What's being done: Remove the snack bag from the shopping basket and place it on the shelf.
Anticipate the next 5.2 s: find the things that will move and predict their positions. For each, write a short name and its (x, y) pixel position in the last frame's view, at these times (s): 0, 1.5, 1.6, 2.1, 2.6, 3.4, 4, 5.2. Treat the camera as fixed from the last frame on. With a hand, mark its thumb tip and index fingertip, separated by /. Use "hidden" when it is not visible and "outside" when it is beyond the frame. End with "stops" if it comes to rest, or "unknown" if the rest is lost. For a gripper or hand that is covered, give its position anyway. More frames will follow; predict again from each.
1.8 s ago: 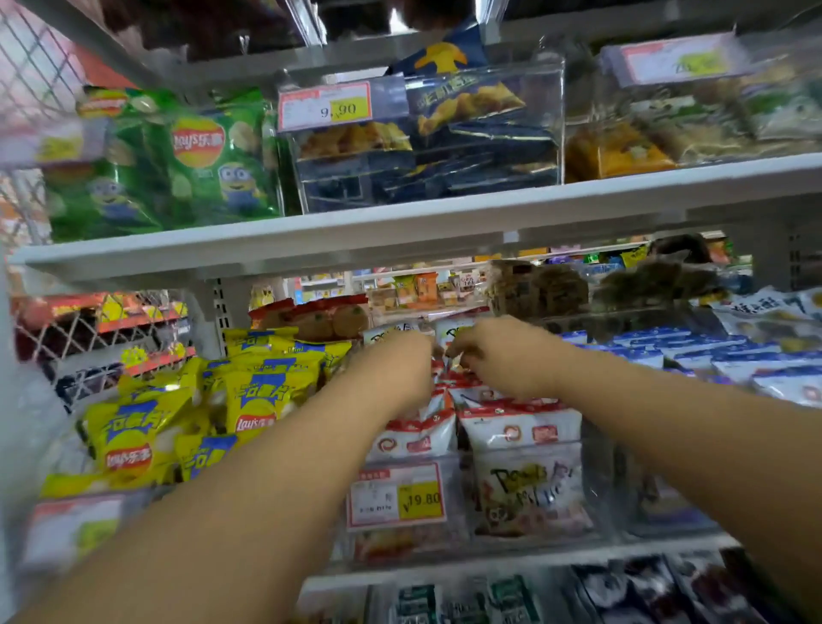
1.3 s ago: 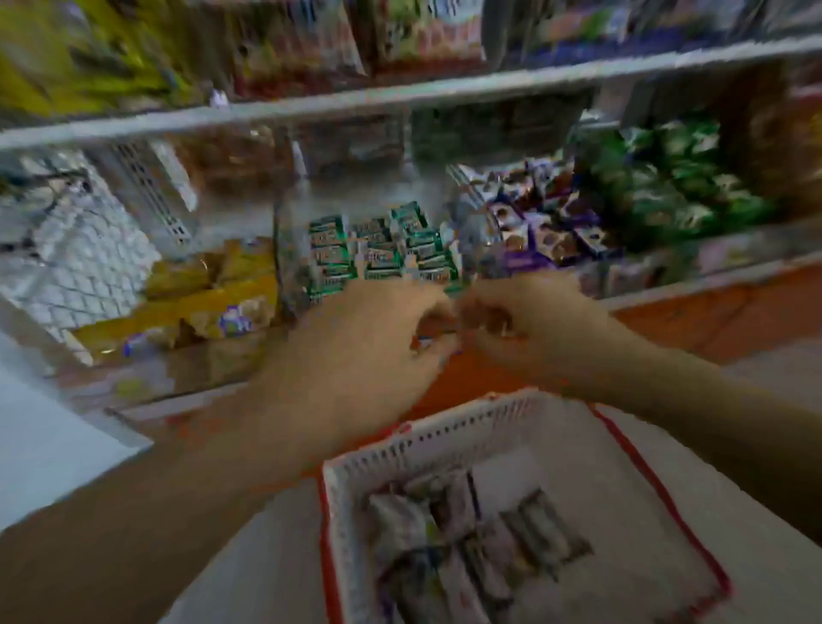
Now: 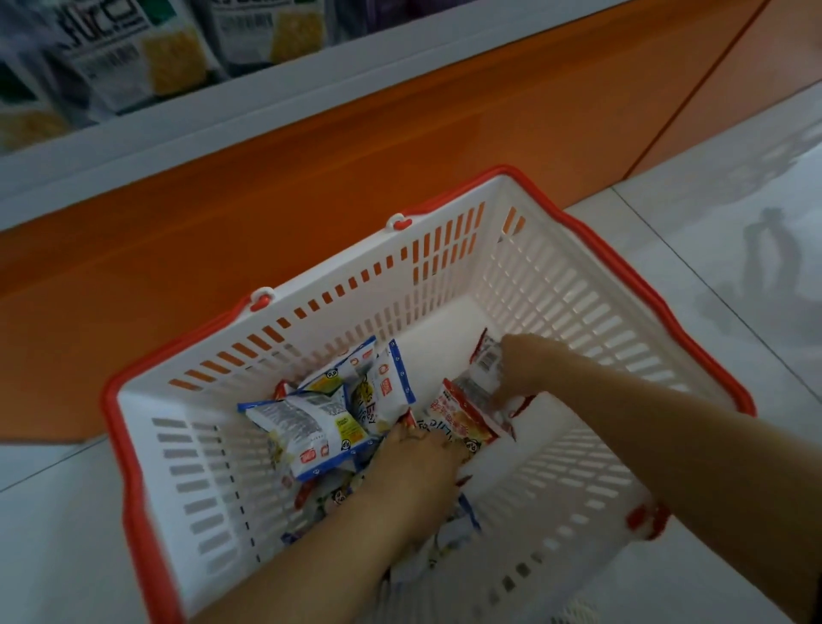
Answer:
white snack bag with red trim: (452, 419) (323, 349) (323, 319) hidden hidden hidden hidden hidden
white snack bag with red trim: (491, 380) (476, 428) (492, 392) hidden hidden hidden hidden hidden
left hand: (459, 472)/(458, 450) (284, 362)/(304, 294) (281, 335)/(298, 263) unknown
right hand: (489, 415)/(503, 368) (480, 418)/(492, 416) (495, 378)/(519, 385) unknown

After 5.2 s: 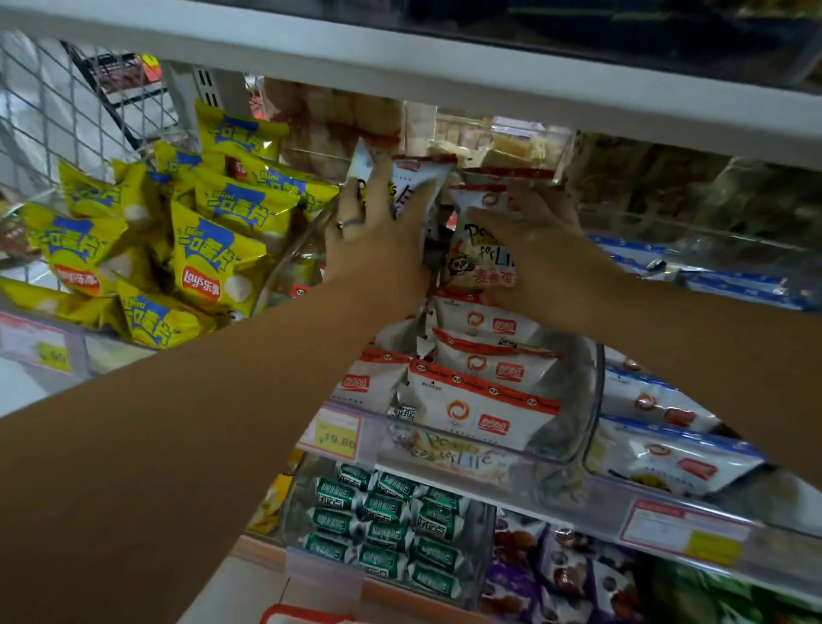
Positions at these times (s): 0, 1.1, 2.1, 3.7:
left hand: (427, 268)/(428, 176) outside outside outside
right hand: (483, 298)/(472, 207) outside outside outside

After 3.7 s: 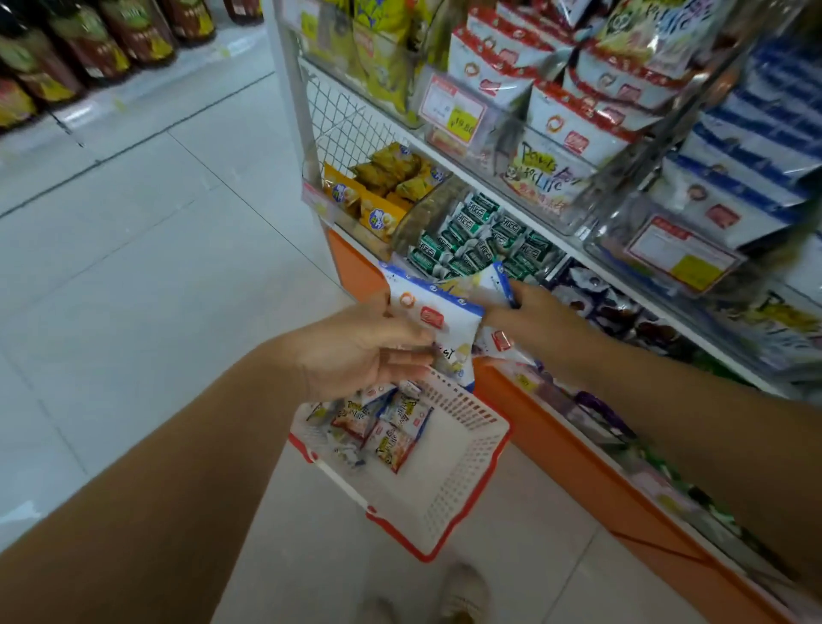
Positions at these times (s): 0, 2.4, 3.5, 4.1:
white snack bag with blue trim: (433, 324) outside outside hidden
white snack bag with blue trim: (495, 315) outside outside hidden
left hand: (442, 345)/(441, 323) outside (745, 156)/(763, 155) (356, 392)/(363, 400)
right hand: (455, 301)/(460, 308) outside (714, 215)/(690, 200) (439, 423)/(439, 418)

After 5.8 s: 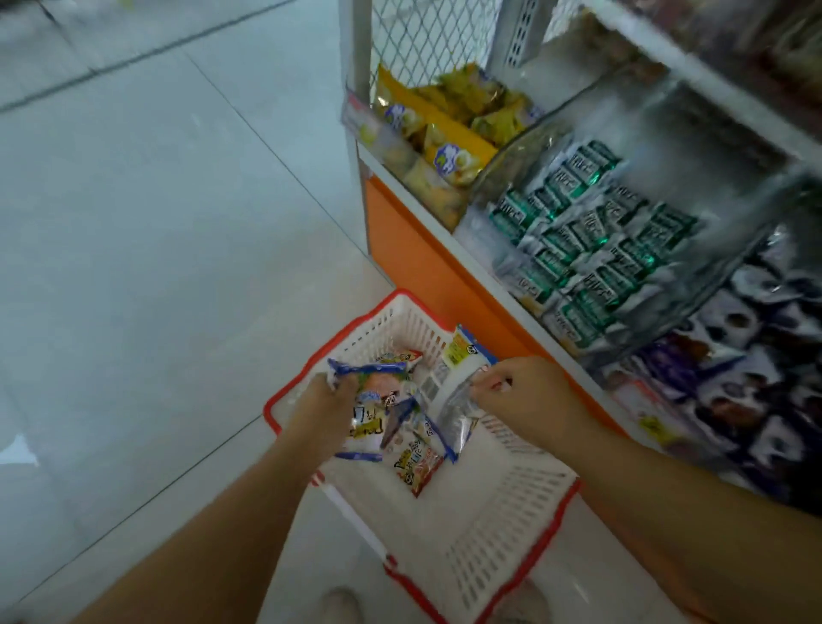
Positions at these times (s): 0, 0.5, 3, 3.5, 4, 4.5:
white snack bag with blue trim: (366, 409) (450, 280) hidden outside hidden hidden
white snack bag with blue trim: (452, 390) (814, 141) hidden hidden hidden hidden
left hand: (351, 372)/(350, 392) (556, 144)/(501, 278) unknown
right hand: (473, 392)/(472, 394) (704, 155)/(744, 136) unknown

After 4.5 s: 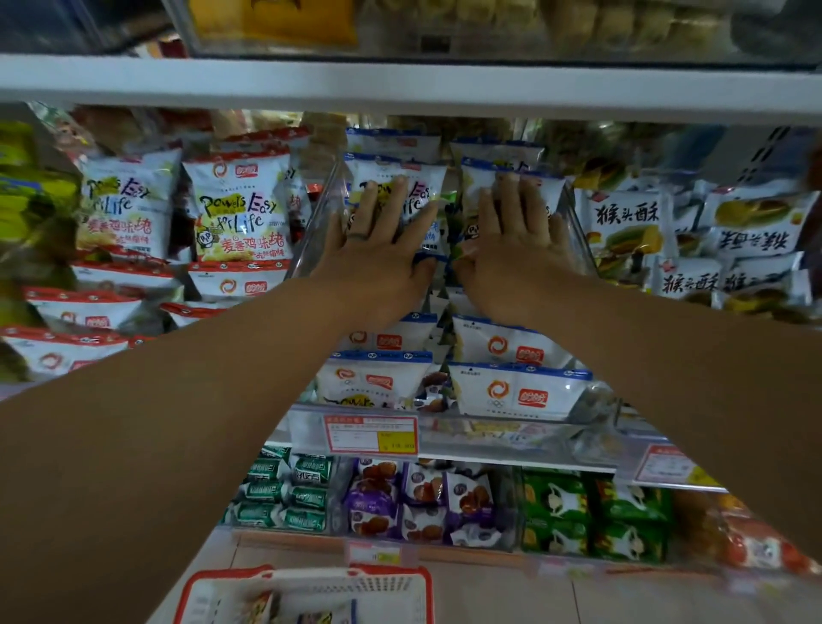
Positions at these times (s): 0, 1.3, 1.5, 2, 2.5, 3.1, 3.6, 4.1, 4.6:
white snack bag with blue trim: (396, 206) hidden hidden hidden hidden hidden (291, 201) stops
left hand: (433, 260)/(434, 200) outside outside unknown
right hand: (462, 253)/(489, 186) outside outside outside/(248, 621) outside/(252, 611) outside/(238, 583) outside outside outside/(41, 550)

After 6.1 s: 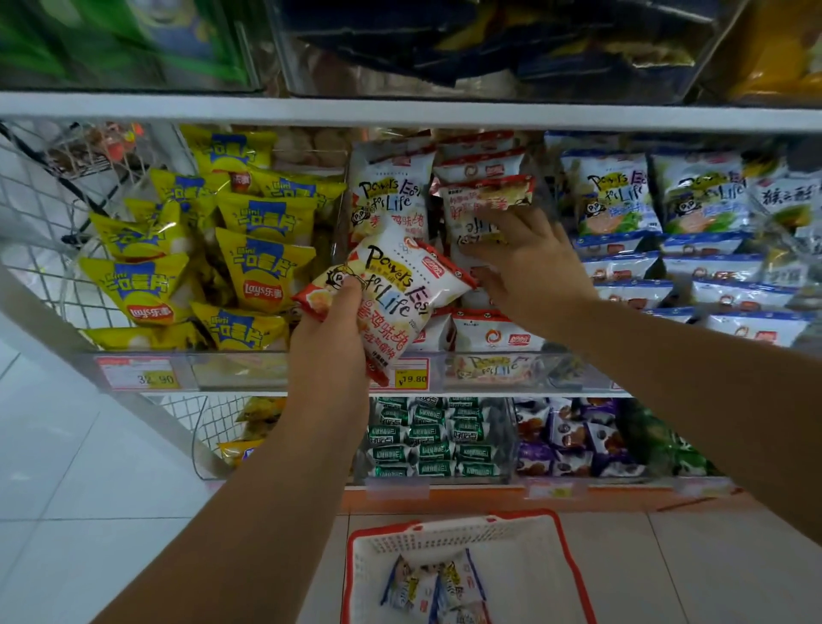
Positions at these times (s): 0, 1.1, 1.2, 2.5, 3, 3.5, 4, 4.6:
white snack bag with red trim: (385, 296) (376, 294) (375, 294) (380, 300) (408, 316) (397, 189) (380, 219) (386, 224)
white snack bag with red trim: (485, 225) (489, 193) (500, 190) (486, 226) (500, 225) stops
left hand: (355, 278)/(360, 284) (342, 285)/(343, 281) (342, 286)/(343, 280) (355, 297)/(363, 292) (344, 295)/(376, 293) (366, 286)/(369, 249) (423, 311)/(405, 262) (381, 398)/(398, 378)
right hand: (488, 276)/(470, 253) (498, 202)/(514, 144) (503, 184)/(527, 157) (468, 227)/(489, 157) (434, 310)/(445, 294) (383, 203)/(410, 172) (402, 254)/(381, 210) (446, 431)/(428, 424)

